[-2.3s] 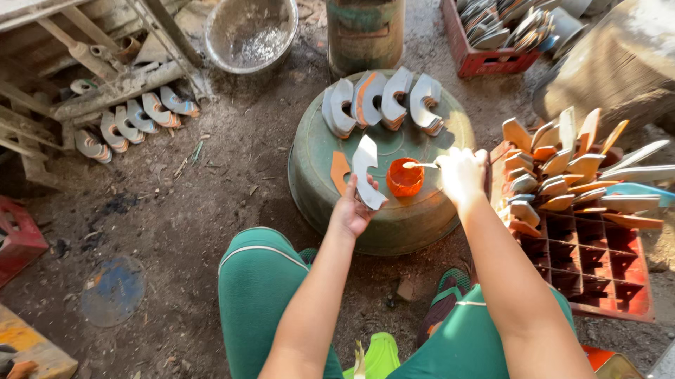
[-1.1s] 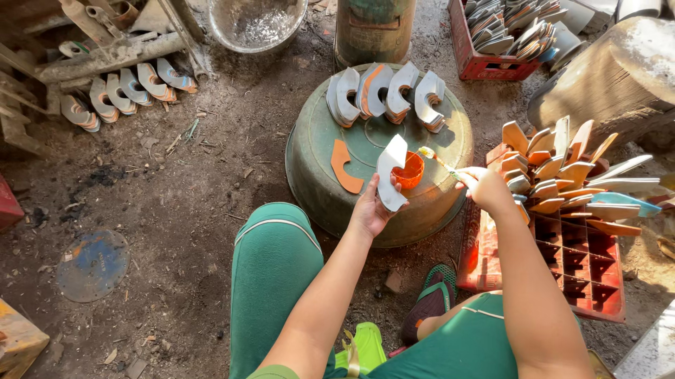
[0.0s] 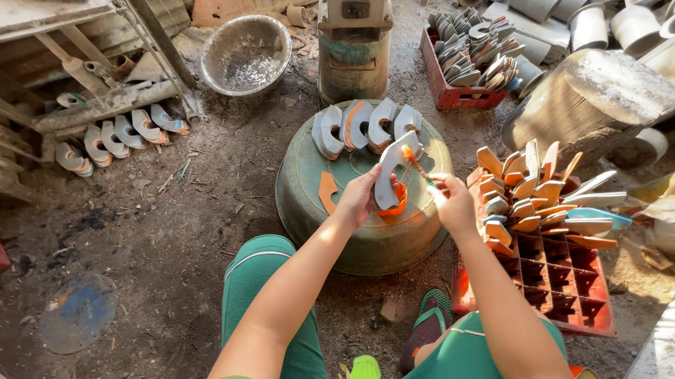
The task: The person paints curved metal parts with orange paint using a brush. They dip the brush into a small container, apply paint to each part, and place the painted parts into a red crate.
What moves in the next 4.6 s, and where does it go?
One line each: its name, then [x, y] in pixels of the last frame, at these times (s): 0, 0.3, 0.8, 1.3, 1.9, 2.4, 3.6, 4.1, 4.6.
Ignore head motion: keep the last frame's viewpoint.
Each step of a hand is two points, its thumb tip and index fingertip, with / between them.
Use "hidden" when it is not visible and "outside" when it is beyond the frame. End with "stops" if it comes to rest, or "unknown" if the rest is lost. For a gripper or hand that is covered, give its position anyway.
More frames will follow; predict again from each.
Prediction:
grey curved flat part: [387, 166] [384, 165] [375, 153] [389, 168] [385, 166] [379, 164] [379, 163] [374, 156] [384, 163]
small paint brush: [421, 171] [434, 164] [431, 175] [432, 165] [435, 158] [431, 159] [408, 170] [413, 172] [443, 157]
left hand: [375, 166]/[389, 171] [372, 165]/[385, 168] [363, 157]/[376, 163] [378, 167]/[391, 175] [375, 165]/[388, 172] [367, 164]/[380, 170] [366, 158]/[382, 168] [358, 156]/[375, 165] [367, 162]/[383, 170]
right hand: [428, 190]/[429, 178] [444, 182]/[444, 172] [442, 191]/[435, 187] [436, 181]/[438, 171] [442, 175]/[444, 165] [438, 177]/[438, 166] [416, 187]/[417, 177] [425, 186]/[424, 176] [452, 173]/[453, 162]

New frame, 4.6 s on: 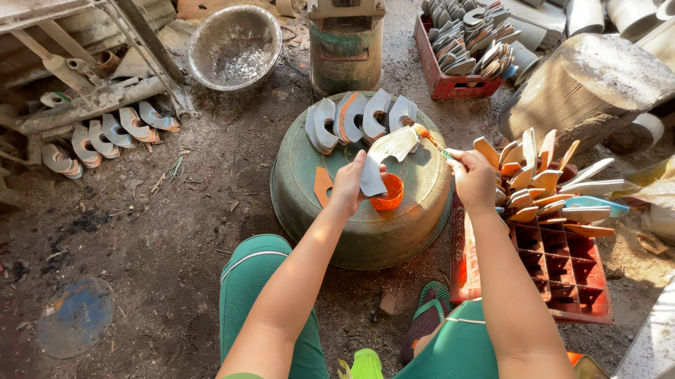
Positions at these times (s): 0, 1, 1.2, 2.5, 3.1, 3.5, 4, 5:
small paint brush: [439, 146] [391, 169] [421, 153] [408, 154] [417, 156] [410, 155] [428, 142] [416, 153]
left hand: [361, 153]/[377, 161] [358, 151]/[376, 158] [357, 154]/[376, 159] [367, 155]/[382, 152] [372, 157]/[382, 158] [374, 169]/[388, 158] [367, 162]/[388, 157] [369, 158]/[391, 163]
right hand: [448, 162]/[449, 150] [410, 182]/[407, 170] [429, 171]/[428, 160] [390, 190]/[409, 160] [406, 191]/[420, 157] [388, 189]/[411, 161] [436, 159]/[436, 152] [431, 168]/[430, 160]

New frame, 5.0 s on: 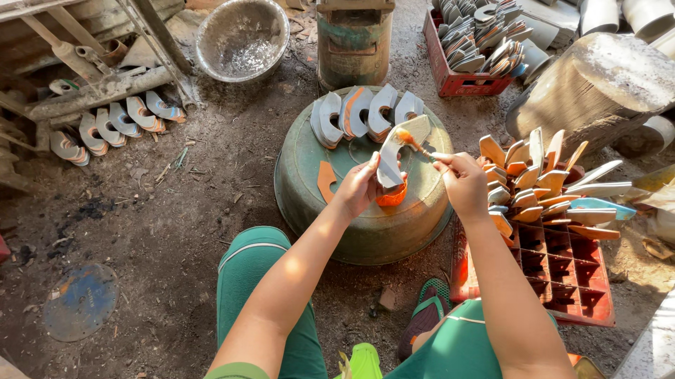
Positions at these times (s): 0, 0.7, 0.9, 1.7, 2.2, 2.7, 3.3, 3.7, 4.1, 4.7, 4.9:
grey curved flat part: [391, 148] [381, 140] [383, 140] [390, 173] [396, 180] [368, 165] [369, 159] [373, 158] [377, 157] [380, 162] [381, 172]
small paint brush: [422, 149] [428, 142] [414, 145] [422, 159] [425, 153] [400, 185] [414, 177] [425, 173] [407, 171] [405, 175] [414, 168]
left hand: [374, 154]/[396, 159] [381, 161]/[390, 152] [389, 164]/[396, 152] [359, 179]/[390, 150] [355, 190]/[380, 172] [357, 189]/[354, 166] [356, 179]/[351, 165] [355, 172]/[354, 163] [359, 168]/[361, 162] [357, 171]/[361, 165] [362, 172]/[366, 170]
right hand: [437, 165]/[436, 156] [412, 177]/[430, 153] [397, 181]/[417, 154] [416, 201]/[425, 159] [419, 197]/[428, 156] [415, 182]/[415, 183] [429, 181]/[425, 182] [442, 188]/[437, 182] [418, 181]/[418, 174] [415, 185]/[417, 178] [427, 179]/[424, 172]

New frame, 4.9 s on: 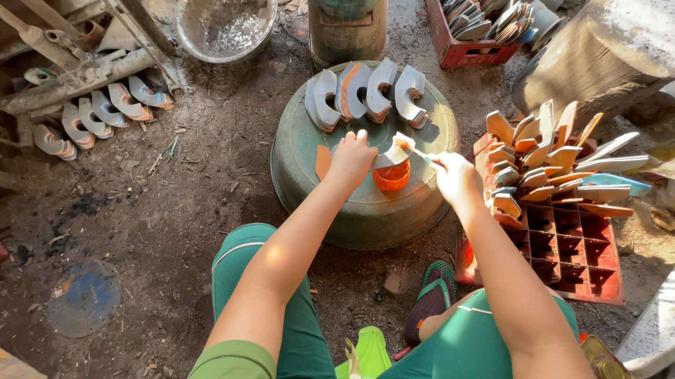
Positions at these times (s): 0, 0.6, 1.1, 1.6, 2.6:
grey curved flat part: [386, 159] [387, 161] [385, 159] [386, 158] [364, 121]
small paint brush: [421, 154] [428, 151] [429, 152] [436, 146] [417, 160]
left hand: [366, 159]/[371, 157] [361, 173]/[377, 157] [362, 175]/[375, 156] [361, 175]/[374, 155] [372, 133]/[372, 130]
right hand: [435, 164]/[431, 158] [442, 162]/[441, 153] [444, 164]/[442, 153] [452, 160]/[450, 152] [436, 166]/[433, 164]

